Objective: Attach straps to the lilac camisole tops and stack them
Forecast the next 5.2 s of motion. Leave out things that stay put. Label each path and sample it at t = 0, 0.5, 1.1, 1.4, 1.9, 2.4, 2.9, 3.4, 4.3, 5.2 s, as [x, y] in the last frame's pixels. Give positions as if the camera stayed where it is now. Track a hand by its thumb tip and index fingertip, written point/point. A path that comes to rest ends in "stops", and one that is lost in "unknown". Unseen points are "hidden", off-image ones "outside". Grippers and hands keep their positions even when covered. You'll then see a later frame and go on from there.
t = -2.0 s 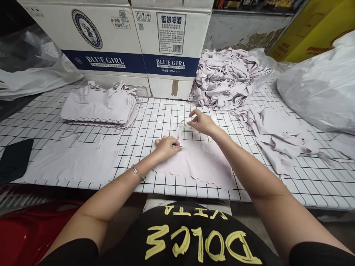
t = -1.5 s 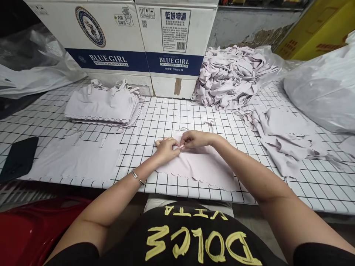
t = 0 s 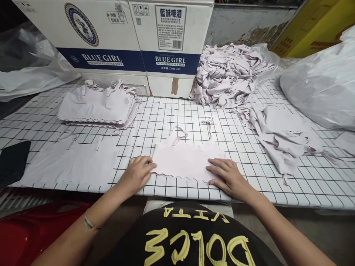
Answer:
lilac camisole top: [187, 160] [188, 159] [189, 157] [190, 160] [198, 167] [196, 161] [198, 164] [196, 162] [197, 168] [196, 170]
left hand: [152, 172]/[158, 168] [224, 191]/[232, 172] [239, 179]/[235, 171] [227, 146]/[234, 151] [224, 138]/[229, 138] [211, 127]/[213, 124] [219, 129]/[221, 125] [221, 137]/[218, 141] [210, 162]/[206, 158] [213, 159]/[209, 161]
right hand: [212, 180]/[207, 167] [212, 134]/[209, 136] [241, 117]/[259, 116] [240, 183]/[246, 180] [230, 170]/[223, 170] [233, 164]/[230, 168] [217, 150]/[220, 151] [237, 152]/[233, 156] [230, 140]/[231, 139] [216, 157]/[217, 153]

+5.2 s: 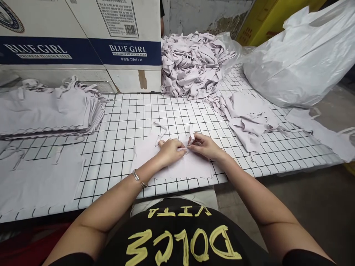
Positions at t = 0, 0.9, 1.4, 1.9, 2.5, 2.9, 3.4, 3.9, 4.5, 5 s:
lilac camisole top: [174, 163] [175, 164] [174, 163] [173, 155] [175, 157] [176, 159] outside outside outside hidden
left hand: [188, 150]/[185, 152] [187, 151]/[182, 154] [186, 155]/[183, 147] [157, 124]/[163, 124] [131, 135]/[127, 139] [141, 153]/[134, 154] outside outside outside [105, 145]/[104, 128]
right hand: [189, 147]/[190, 144] [186, 148]/[187, 146] [186, 122]/[191, 116] [188, 120]/[191, 116] [193, 126]/[200, 128] [198, 149]/[205, 152] [74, 115]/[80, 99] [53, 186]/[57, 180] [61, 198]/[57, 181] [170, 125]/[168, 120]

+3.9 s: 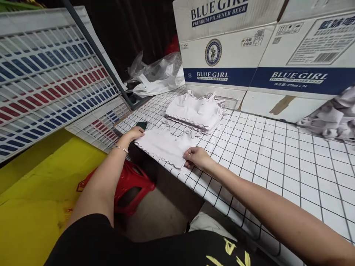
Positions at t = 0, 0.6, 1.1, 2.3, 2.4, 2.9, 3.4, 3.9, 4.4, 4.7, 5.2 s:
lilac camisole top: [164, 146] [169, 149] [174, 149] stops
lilac camisole top: hidden hidden hidden hidden hidden hidden outside [305, 183] [303, 198] [347, 171] outside
left hand: [146, 136]/[146, 134] [160, 137]/[157, 130] [233, 155]/[238, 140] outside unknown
right hand: [182, 158]/[185, 157] [183, 170]/[181, 156] [321, 176]/[319, 167] unknown

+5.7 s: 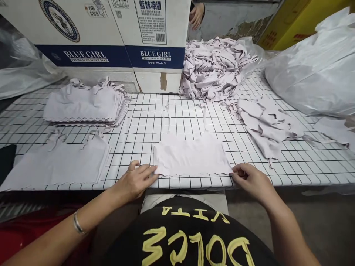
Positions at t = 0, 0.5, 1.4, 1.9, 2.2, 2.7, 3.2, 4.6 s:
left hand: [148, 178]/[157, 178] [168, 124]/[173, 123] [158, 108]/[155, 110] [171, 126]/[178, 125] [173, 122]/[175, 124] [168, 139]/[171, 140] [178, 132]/[179, 136] [176, 149]/[174, 150]
right hand: [233, 174]/[234, 173] [167, 165]/[161, 151] [170, 129]/[160, 135] [174, 126]/[168, 126] [179, 142]/[177, 147] [185, 133]/[180, 130] [180, 122]/[175, 124] [177, 145]/[180, 139]

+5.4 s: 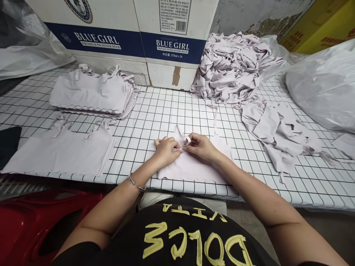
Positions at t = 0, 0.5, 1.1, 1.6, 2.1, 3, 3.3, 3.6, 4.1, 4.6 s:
lilac camisole top: [195, 161] [195, 162] [196, 161] [197, 164] [195, 163] [195, 158] [202, 161] [207, 164] [203, 164] [201, 165]
left hand: [182, 151]/[179, 152] [182, 150]/[179, 152] [176, 188]/[184, 166] [196, 201]/[208, 181] [195, 199]/[206, 180] [232, 199]/[243, 184] [234, 136]/[241, 150] [234, 134]/[240, 132] [223, 143]/[214, 146] [210, 157]/[205, 156]
right hand: [184, 149]/[187, 145] [180, 148]/[182, 140] unknown

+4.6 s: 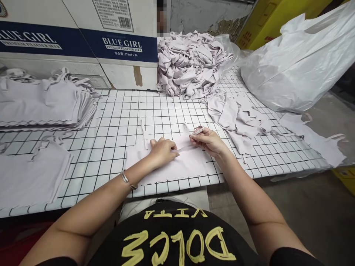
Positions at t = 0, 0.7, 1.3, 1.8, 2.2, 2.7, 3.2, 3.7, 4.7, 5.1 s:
right hand: [192, 137]/[195, 134] [181, 149]/[182, 144] [181, 149]/[183, 144] stops

